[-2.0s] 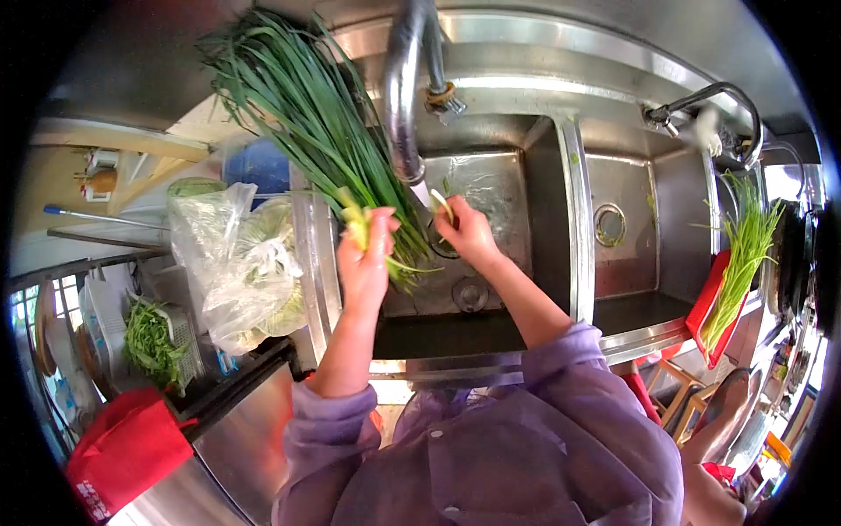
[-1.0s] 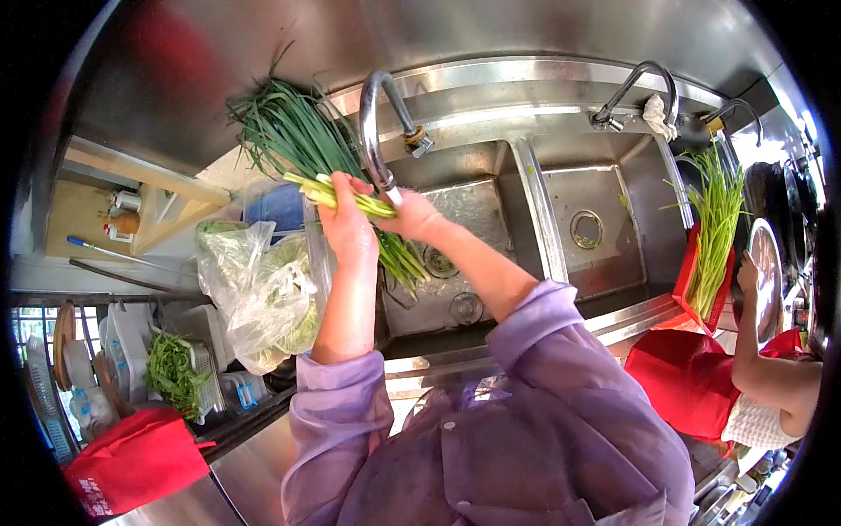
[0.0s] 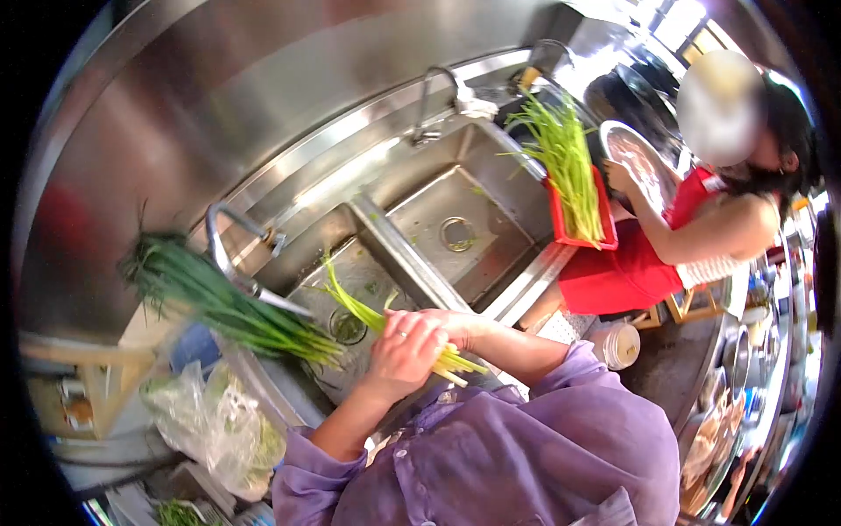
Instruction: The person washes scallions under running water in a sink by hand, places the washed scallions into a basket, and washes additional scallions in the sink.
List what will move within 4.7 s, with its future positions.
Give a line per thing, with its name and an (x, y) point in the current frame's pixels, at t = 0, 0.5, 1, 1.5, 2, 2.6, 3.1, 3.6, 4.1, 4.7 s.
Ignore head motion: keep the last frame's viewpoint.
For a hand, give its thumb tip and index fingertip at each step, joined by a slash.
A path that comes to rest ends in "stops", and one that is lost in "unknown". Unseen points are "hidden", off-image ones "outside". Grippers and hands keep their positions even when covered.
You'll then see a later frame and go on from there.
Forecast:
small bunch of pale green scallions: (392, 329) (550, 183) hidden hidden hidden hidden hidden hidden hidden hidden
red plastic basket of scallions: (580, 208) (580, 208) (578, 209) (563, 215) (544, 333) (430, 501) (256, 510) (181, 452) (152, 470) (185, 484)
left hand: (442, 348)/(440, 335) (565, 271)/(579, 252) (556, 212)/(550, 204) (538, 227)/(534, 220) (507, 365)/(493, 349) (437, 523)/(411, 522) outside (182, 476)/(173, 465) (160, 492)/(146, 481) outside
right hand: (406, 321)/(384, 328) (549, 199)/(542, 201) (585, 185)/(604, 179) (587, 209)/(596, 195) (571, 327)/(572, 302) (433, 472)/(403, 457) (262, 456)/(242, 430) (185, 406)/(190, 395) (157, 418)/(161, 416) (165, 434)/(167, 424)

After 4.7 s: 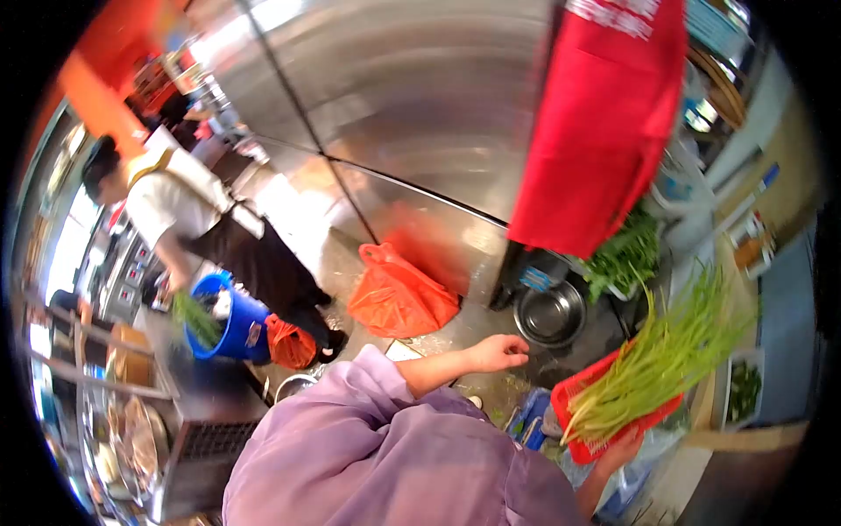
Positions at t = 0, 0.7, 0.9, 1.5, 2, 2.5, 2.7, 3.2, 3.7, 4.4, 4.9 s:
red plastic basket of scallions: (614, 401) (394, 406) (324, 413) (279, 430) (252, 456) (280, 438) (285, 421) (303, 403) (304, 397) (304, 397) hidden
left hand: (526, 360)/(527, 351) (372, 381)/(385, 384) (297, 395)/(317, 399) (283, 454)/(283, 439) (278, 478)/(276, 473) (310, 447)/(309, 450) (308, 421)/(309, 426) (323, 406)/(324, 410) (306, 415)/(312, 413) (363, 439)/(370, 436) (462, 501)/(470, 498)
right hand: (638, 428)/(638, 425) (483, 407)/(488, 399) (398, 392)/(403, 385) (314, 388)/(314, 381) (259, 423)/(261, 417) (279, 408)/(282, 405) (289, 382)/(291, 380) (297, 376)/(298, 375) (285, 411)/(285, 408) (372, 465)/(376, 463) outside

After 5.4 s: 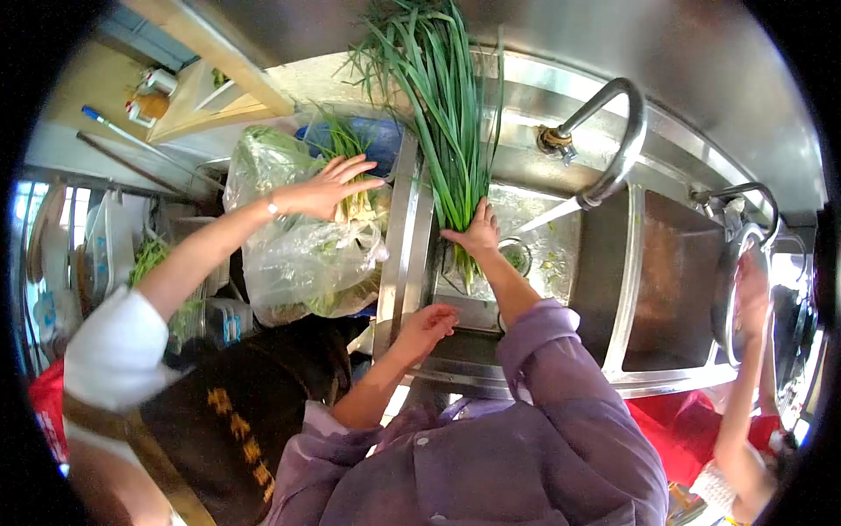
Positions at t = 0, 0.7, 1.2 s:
large bunch of dark green scallions: (447, 131) (475, 185) (559, 294)
left hand: (453, 319)/(456, 313) (509, 308)/(509, 287) (566, 323)/(573, 272)
right hand: (450, 233)/(489, 194) (539, 288)/(554, 258) (628, 307)/(631, 297)

